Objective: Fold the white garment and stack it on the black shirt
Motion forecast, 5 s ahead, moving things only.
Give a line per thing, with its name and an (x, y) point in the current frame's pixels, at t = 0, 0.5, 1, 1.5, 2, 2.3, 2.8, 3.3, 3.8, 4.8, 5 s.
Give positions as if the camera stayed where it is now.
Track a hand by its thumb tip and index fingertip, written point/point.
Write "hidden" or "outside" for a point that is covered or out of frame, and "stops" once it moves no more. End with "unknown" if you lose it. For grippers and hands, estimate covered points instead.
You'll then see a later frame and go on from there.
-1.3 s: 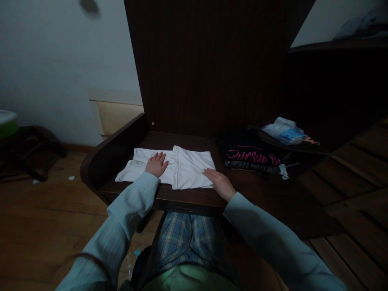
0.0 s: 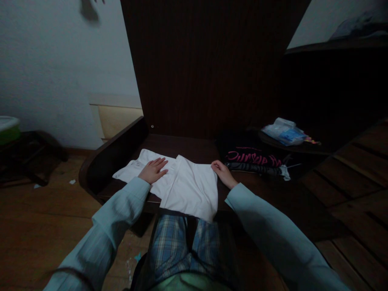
white T-shirt: (173, 184) (174, 183) (173, 182) (170, 172) (171, 173) (171, 174) (173, 175) (168, 177) stops
left hand: (167, 170)/(168, 162) (167, 170)/(168, 162) (167, 170)/(168, 162) (166, 163)/(164, 156) (166, 167)/(162, 158) (168, 163)/(168, 158) (177, 160)/(177, 162) (170, 162)/(172, 164) (172, 164)/(176, 165) stops
right hand: (212, 166)/(211, 168) (215, 166)/(214, 170) (212, 168)/(211, 168) (214, 197)/(206, 188) (219, 188)/(210, 182) (198, 177)/(195, 172) (203, 154)/(204, 153) (206, 161)/(206, 162) (210, 159)/(208, 160) (179, 165)/(177, 167) (180, 161)/(178, 162)

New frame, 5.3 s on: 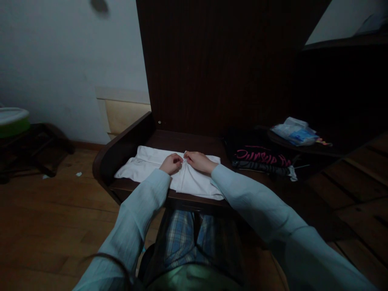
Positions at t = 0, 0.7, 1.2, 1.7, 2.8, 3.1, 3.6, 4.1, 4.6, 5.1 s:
left hand: (179, 163)/(183, 164) (181, 173)/(181, 171) (182, 174)/(181, 171) (183, 169)/(182, 169) (180, 164)/(183, 161) (181, 165)/(184, 163) (180, 165)/(183, 165) (183, 160)/(181, 168) (184, 164)/(182, 166) (184, 165)/(182, 166)
right hand: (188, 160)/(183, 159) (187, 167)/(184, 168) (187, 169)/(185, 169) (188, 166)/(186, 166) (186, 171)/(182, 168) (189, 163)/(182, 160) (188, 157)/(186, 157) (213, 160)/(210, 160) (223, 196)/(223, 200) (228, 182)/(227, 185)

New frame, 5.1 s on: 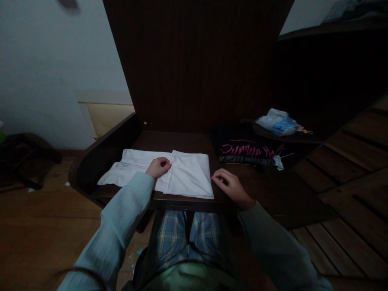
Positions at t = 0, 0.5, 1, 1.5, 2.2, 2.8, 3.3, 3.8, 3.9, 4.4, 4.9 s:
left hand: (171, 165)/(169, 167) (171, 165)/(169, 166) (171, 165)/(169, 167) (171, 165)/(169, 167) (171, 166)/(169, 166) (172, 162)/(168, 166) (177, 152)/(176, 153) (171, 147)/(171, 147) (172, 147)/(173, 145) (178, 153)/(178, 153) (177, 160)/(174, 162)
right hand: (213, 179)/(212, 181) (202, 156)/(200, 158) (203, 156)/(201, 153) (209, 195)/(208, 191) (201, 179)/(199, 177) (194, 172)/(193, 162) (193, 172)/(192, 162) (193, 172)/(192, 163) (194, 172)/(193, 163) (195, 190)/(190, 168) (194, 184)/(190, 170)

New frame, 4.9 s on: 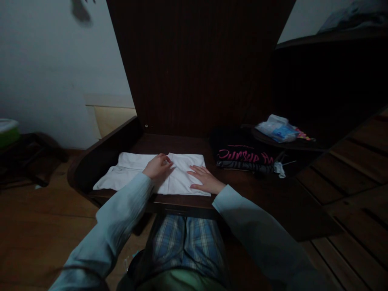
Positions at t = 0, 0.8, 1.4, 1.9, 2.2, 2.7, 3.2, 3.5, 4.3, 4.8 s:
white T-shirt: (157, 174) (158, 172) (158, 173) (158, 172) (158, 173) (159, 174) (159, 174) (159, 174) (162, 173) (169, 171)
left hand: (173, 163)/(171, 164) (169, 182)/(168, 181) (166, 185)/(166, 184) (167, 193)/(171, 189) (165, 191)/(170, 191) (154, 191)/(158, 184) (129, 205)/(133, 198) (136, 200)/(135, 190) (124, 169)/(126, 166) (146, 150)/(150, 147)

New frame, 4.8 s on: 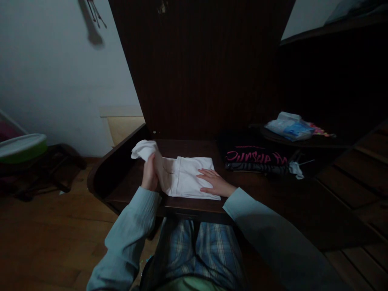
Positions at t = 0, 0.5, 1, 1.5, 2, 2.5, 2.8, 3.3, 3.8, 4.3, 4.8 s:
white T-shirt: (178, 175) (196, 176) (198, 177) (196, 178) (192, 179) (178, 183) (179, 183) (181, 183) (181, 183) (183, 185) (185, 180)
left hand: (155, 156)/(159, 153) (192, 191)/(197, 174) (176, 191)/(176, 174) (170, 186)/(167, 186) (164, 191)/(163, 191) (148, 177)/(149, 171) (155, 186)/(157, 184) (172, 199)/(172, 192) (164, 191)/(162, 191) (163, 164)/(160, 168) (164, 159)/(160, 162)
right hand: (200, 192)/(196, 177) (216, 166)/(212, 167) (209, 173)/(214, 166) (210, 173)/(217, 157) (213, 174)/(211, 170) (208, 165)/(208, 166) (199, 172)/(204, 173) (201, 167)/(202, 167) (204, 174)/(202, 171) (199, 163)/(200, 165) (202, 158)/(204, 159)

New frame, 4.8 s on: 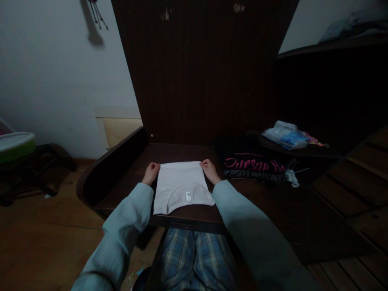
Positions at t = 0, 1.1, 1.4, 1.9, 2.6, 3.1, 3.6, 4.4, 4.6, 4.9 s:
left hand: (161, 163)/(157, 167) (164, 164)/(162, 162) (161, 165)/(159, 162) (165, 173)/(165, 168) (162, 171)/(164, 171) (166, 180)/(165, 172) (165, 173)/(164, 161) (167, 177)/(164, 169) (165, 175)/(158, 162) (160, 174)/(156, 163)
right hand: (200, 163)/(202, 165) (196, 170)/(199, 162) (200, 166)/(202, 164) (199, 178)/(200, 167) (199, 170)/(203, 164) (199, 179)/(200, 168) (196, 168)/(196, 156) (191, 175)/(193, 160) (190, 172)/(192, 165) (189, 179)/(194, 171)

